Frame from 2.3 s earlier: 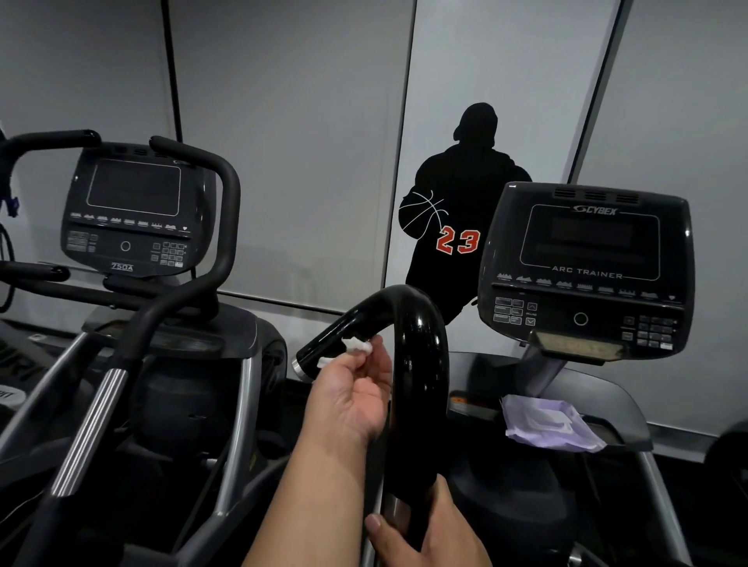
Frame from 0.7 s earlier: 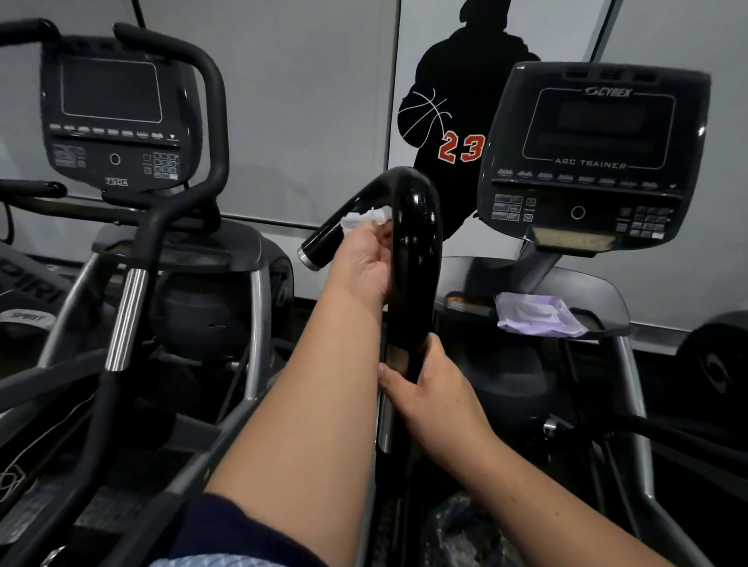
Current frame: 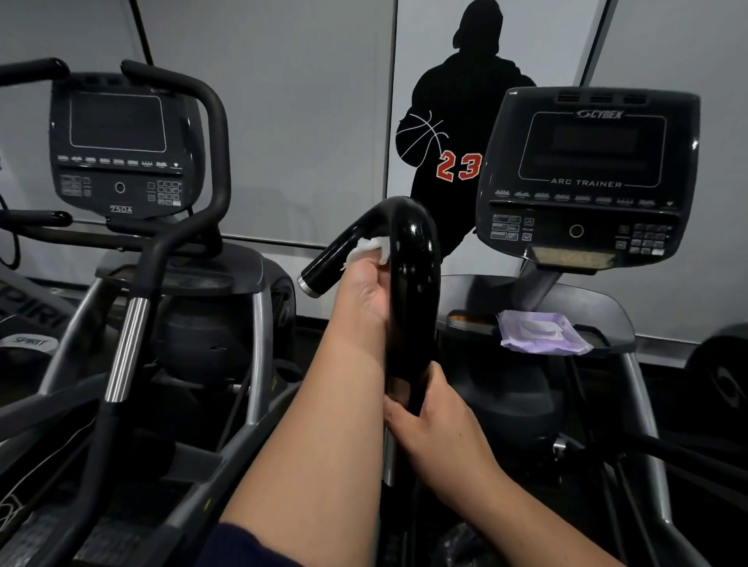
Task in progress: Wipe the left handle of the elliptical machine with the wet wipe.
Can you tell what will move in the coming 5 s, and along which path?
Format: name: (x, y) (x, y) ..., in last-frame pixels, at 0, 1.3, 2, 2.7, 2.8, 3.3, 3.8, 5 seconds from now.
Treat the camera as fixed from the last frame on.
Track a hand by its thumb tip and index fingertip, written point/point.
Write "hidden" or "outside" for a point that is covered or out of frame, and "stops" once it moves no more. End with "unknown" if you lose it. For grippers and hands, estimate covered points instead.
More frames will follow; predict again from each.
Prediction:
white wet wipe: (368, 248) (353, 253) (394, 297) (458, 366) (439, 388) (418, 386) (420, 376) (426, 439)
left hand: (395, 258)/(392, 249) (346, 223)/(362, 218) (419, 199)/(434, 193) (435, 370)/(449, 368) (393, 389)/(418, 372) (385, 385)/(400, 375) (387, 386)/(403, 379) (382, 384)/(400, 389)
right hand: (375, 392)/(398, 379) (374, 393)/(394, 382) (379, 392)/(398, 373) (457, 394)/(454, 367) (447, 396)/(441, 390) (423, 387)/(425, 391) (426, 373)/(428, 378) (426, 436)/(426, 459)

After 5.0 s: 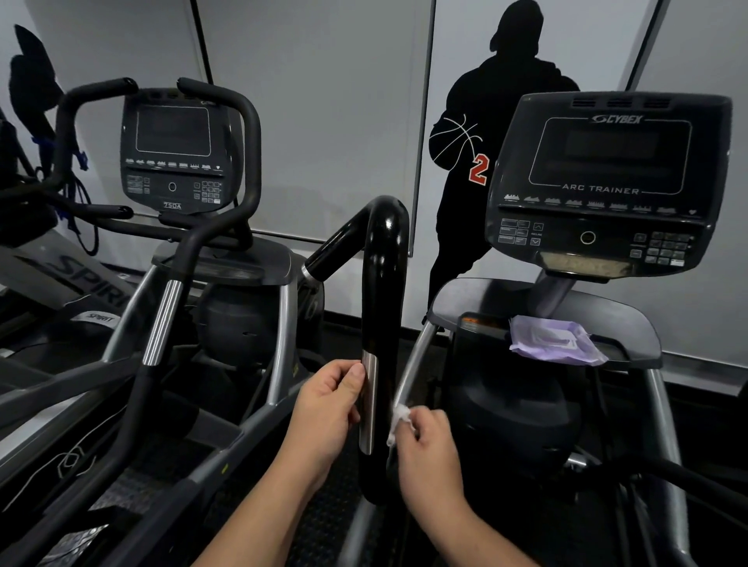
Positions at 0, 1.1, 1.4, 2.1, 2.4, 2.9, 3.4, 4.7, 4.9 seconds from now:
white wet wipe: (399, 421) (400, 359) (397, 407) hidden hidden hidden (356, 366) (364, 437) (363, 386)
left hand: (358, 365)/(374, 371) (361, 350)/(376, 353) (374, 352)/(386, 351) (384, 344)/(397, 342) (377, 398)/(386, 397) (365, 388)/(375, 388) (360, 373)/(358, 364) (358, 431)/(361, 435) (356, 383)/(361, 385)
right hand: (399, 418)/(396, 438) (392, 373)/(382, 373) (393, 420)/(381, 423) (395, 362)/(391, 355) (400, 423)/(382, 413) (404, 428)/(393, 420) (397, 419)/(388, 413) (403, 423)/(387, 417) (403, 424)/(386, 417)

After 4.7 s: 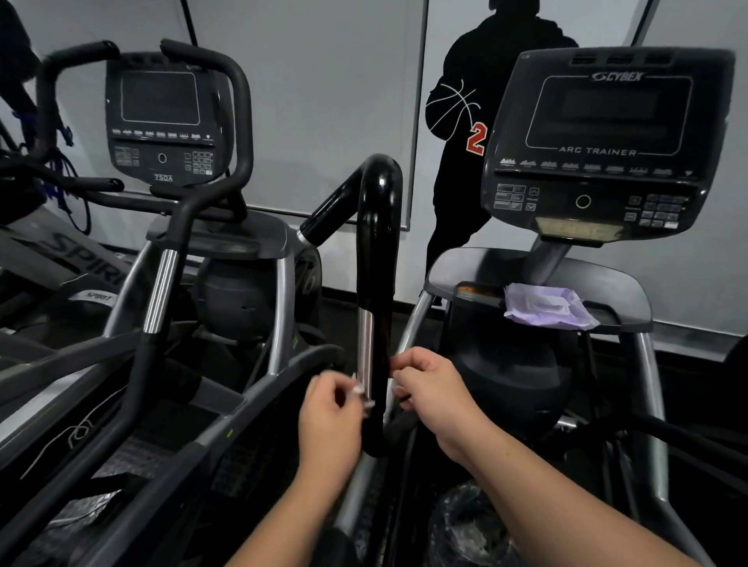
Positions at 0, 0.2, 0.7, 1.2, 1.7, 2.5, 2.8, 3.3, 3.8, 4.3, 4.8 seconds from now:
white wet wipe: (361, 393) (360, 343) (359, 428) (379, 421) (395, 425) (396, 419) (395, 414) (388, 414) (401, 414) (387, 406) (403, 396)
left hand: (356, 389)/(358, 391) (353, 342)/(357, 341) (349, 432)/(351, 426) (349, 436)/(354, 414) (383, 418)/(370, 401) (394, 406)/(377, 398) (397, 402)/(381, 394) (394, 403)/(380, 391) (393, 402)/(379, 390) (394, 400)/(382, 384) (400, 398)/(385, 379)
right hand: (398, 379)/(383, 374) (399, 380)/(382, 374) (375, 444)/(369, 426) (384, 425)/(388, 413) (384, 430)/(390, 430) (395, 419)/(394, 425) (394, 411)/(391, 419) (388, 415)/(379, 417) (406, 412)/(402, 417) (389, 411)/(381, 412) (406, 388)/(409, 401)

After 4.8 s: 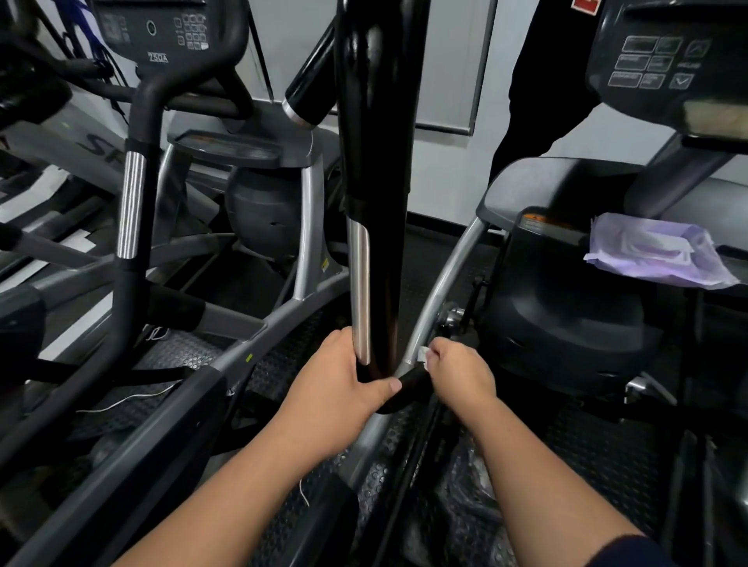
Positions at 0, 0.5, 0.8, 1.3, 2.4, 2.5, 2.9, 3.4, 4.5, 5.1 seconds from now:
white wet wipe: (424, 355) (437, 346) (406, 378) (418, 390) (449, 377) (451, 376) (453, 374) (442, 382) (392, 416) (365, 413)
left hand: (404, 382)/(388, 350) (399, 381)/(388, 354) (401, 381)/(383, 359) (401, 380)/(381, 355) (401, 382)/(384, 355) (401, 381)/(384, 355) (398, 382)/(383, 355) (400, 382)/(383, 359) (398, 377)/(381, 358) (362, 409)/(366, 409)
right hand: (429, 347)/(431, 363) (439, 339)/(442, 352) (412, 387)/(399, 380) (419, 395)/(416, 389) (441, 379)/(445, 379) (446, 381)/(448, 377) (450, 380)/(453, 374) (426, 393)/(433, 381) (382, 430)/(378, 407) (369, 425)/(362, 418)

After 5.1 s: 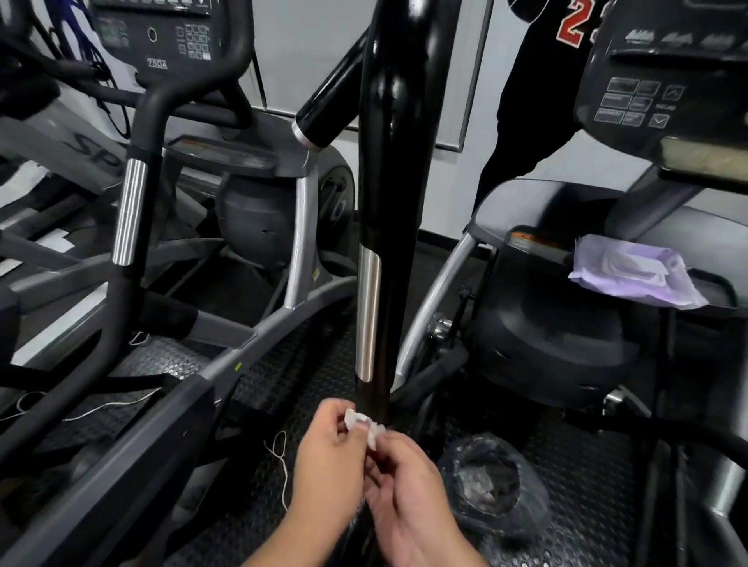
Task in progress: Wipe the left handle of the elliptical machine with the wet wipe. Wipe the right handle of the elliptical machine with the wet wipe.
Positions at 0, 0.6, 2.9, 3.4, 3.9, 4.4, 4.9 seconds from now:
white wet wipe: (363, 426) hidden (411, 387) (413, 348) outside outside hidden
left hand: (361, 422)/(365, 421) (380, 405)/(383, 393) (410, 387)/(410, 386) (362, 347)/(385, 348) outside outside unknown
right hand: (367, 438)/(360, 430) (402, 428)/(399, 419) (414, 438)/(393, 418) (412, 359)/(409, 363) outside outside unknown

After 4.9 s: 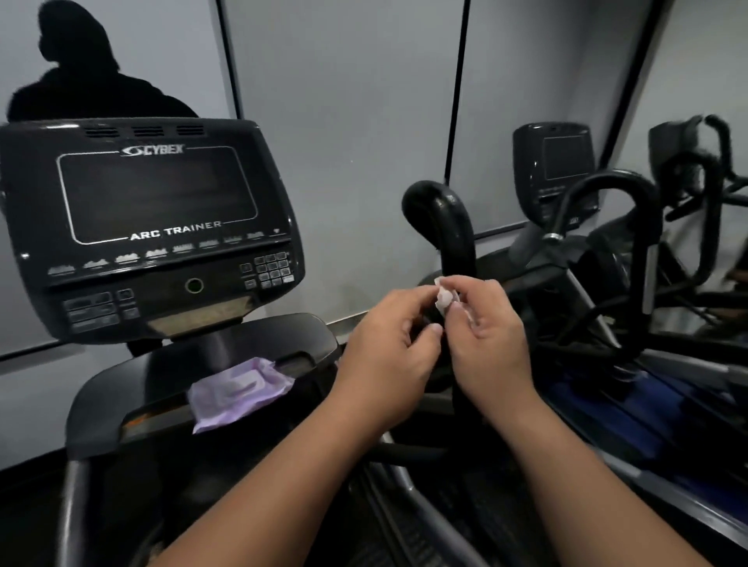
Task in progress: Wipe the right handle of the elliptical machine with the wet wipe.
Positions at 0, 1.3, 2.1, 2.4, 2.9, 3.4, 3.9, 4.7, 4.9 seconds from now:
white wet wipe: (450, 300) (499, 292) (528, 316) (550, 342) (581, 364) (597, 334) (569, 302) (554, 286) (558, 339)
left hand: (436, 325)/(449, 288) (511, 330)/(507, 324) (537, 360)/(542, 351) (557, 378)/(548, 363) (588, 400)/(575, 395) (573, 413)/(565, 395) (562, 396)/(538, 383) (560, 391)/(536, 369) (560, 398)/(560, 374)
right hand: (455, 305)/(439, 280) (498, 288)/(501, 281) (534, 307)/(534, 311) (559, 333)/(556, 335) (590, 355)/(587, 359) (588, 321)/(605, 321) (557, 304)/(565, 295) (539, 291)/(551, 280) (549, 343)/(550, 333)

